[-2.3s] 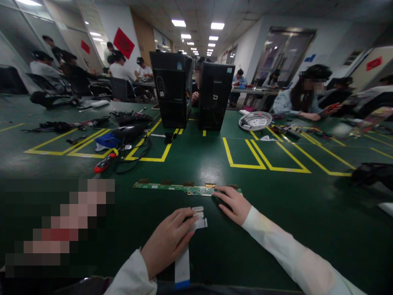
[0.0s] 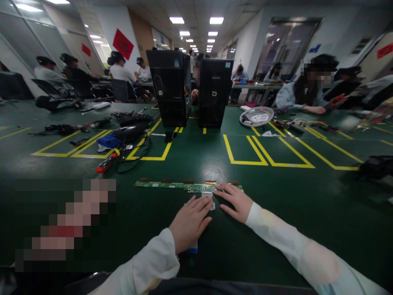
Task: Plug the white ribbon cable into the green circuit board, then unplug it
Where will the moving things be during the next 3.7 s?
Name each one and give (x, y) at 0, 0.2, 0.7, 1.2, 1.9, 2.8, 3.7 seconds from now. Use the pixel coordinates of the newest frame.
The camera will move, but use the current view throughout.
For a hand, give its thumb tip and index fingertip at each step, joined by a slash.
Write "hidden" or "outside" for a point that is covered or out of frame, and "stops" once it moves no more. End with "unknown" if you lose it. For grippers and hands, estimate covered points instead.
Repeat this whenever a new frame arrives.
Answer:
left hand: (210, 218)/(215, 203) (209, 217)/(215, 204) (205, 213)/(214, 203) (208, 218)/(214, 202) (210, 222)/(213, 203) (187, 204)/(191, 197) (164, 233)/(169, 219)
right hand: (222, 206)/(213, 193) (222, 205)/(214, 193) (223, 207)/(214, 193) (222, 206)/(214, 193) (222, 207)/(215, 193) (222, 205)/(214, 193) (212, 221)/(203, 202)

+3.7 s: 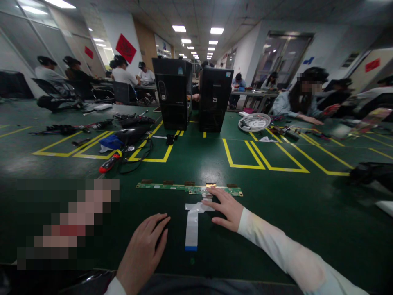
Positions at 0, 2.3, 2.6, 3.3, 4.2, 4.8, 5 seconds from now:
white ribbon cable: (193, 217) hidden (312, 189) (291, 193) (187, 208) (182, 218) (182, 218)
long green circuit board: (190, 188) (328, 185) stops

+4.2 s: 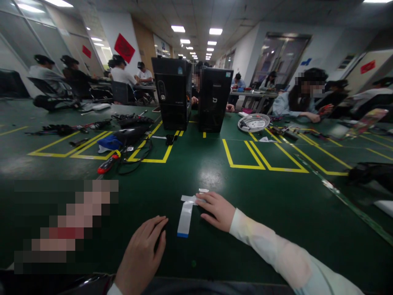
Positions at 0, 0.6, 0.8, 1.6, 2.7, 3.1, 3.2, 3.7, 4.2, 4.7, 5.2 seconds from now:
white ribbon cable: (188, 209) (183, 219) (183, 219) (183, 219) (183, 219) (183, 219) (183, 219) (183, 219) (185, 218) (194, 215) (195, 216)
long green circuit board: (329, 185) (329, 185) (329, 185) (318, 185) (270, 181) (224, 180) (215, 180) (186, 184) (188, 184) (191, 182) (191, 182)
left hand: (164, 233)/(168, 219) (163, 234)/(167, 221) (164, 234)/(167, 221) (163, 234)/(167, 221) (163, 234)/(167, 221) (163, 234)/(166, 221) (163, 233)/(167, 221) (164, 233)/(167, 218) (204, 216)/(206, 203) (216, 213)/(216, 202) (214, 219)/(215, 203)
right hand: (203, 216)/(195, 202) (228, 190)/(225, 176) (280, 175)/(286, 169) (314, 192)/(320, 191) (297, 193)/(298, 187) (258, 195)/(255, 184) (249, 196)/(244, 185) (221, 195)/(217, 186) (219, 203)/(212, 190) (222, 201)/(215, 192) (222, 203)/(215, 191)

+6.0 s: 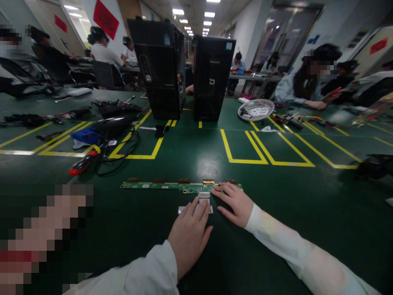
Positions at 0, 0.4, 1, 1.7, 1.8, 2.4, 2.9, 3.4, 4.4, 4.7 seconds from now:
left hand: (210, 226)/(211, 206) (211, 225)/(211, 207) (209, 225)/(211, 206) (209, 225)/(212, 205) (210, 226)/(213, 205) (212, 225)/(211, 205) (213, 225)/(211, 204) (214, 225)/(211, 204) (218, 239)/(213, 214) (213, 240)/(213, 214)

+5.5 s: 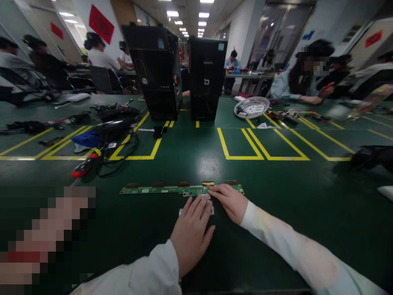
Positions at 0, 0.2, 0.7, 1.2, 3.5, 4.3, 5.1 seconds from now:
white ribbon cable: (189, 224) (190, 221) (190, 221) (204, 220) hidden (190, 213) (167, 234)
long green circuit board: (182, 190) (182, 196) (182, 206) (207, 204) (340, 184) stops
left hand: (213, 227)/(214, 206) (200, 240)/(204, 216) (145, 243)/(144, 224) stops
right hand: (222, 201)/(207, 193) (221, 202)/(206, 196) (212, 220)/(201, 205) (233, 233)/(222, 210) unknown

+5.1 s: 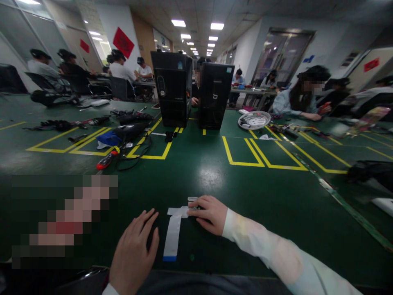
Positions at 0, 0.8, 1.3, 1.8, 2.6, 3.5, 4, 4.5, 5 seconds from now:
long green circuit board: (324, 184) (322, 182) (312, 182) (291, 184) hidden (213, 186) (192, 185) (191, 185) (196, 183)
left hand: (157, 230)/(158, 214) (157, 231)/(157, 213) (157, 230)/(157, 213) (157, 230)/(156, 214) (157, 230)/(156, 214) (157, 229)/(157, 214) (157, 230)/(157, 213) (165, 232)/(169, 211) (196, 226)/(203, 211)
right hand: (199, 220)/(187, 214) (311, 184)/(325, 185) (310, 187)/(316, 186) (305, 188)/(298, 186) unknown

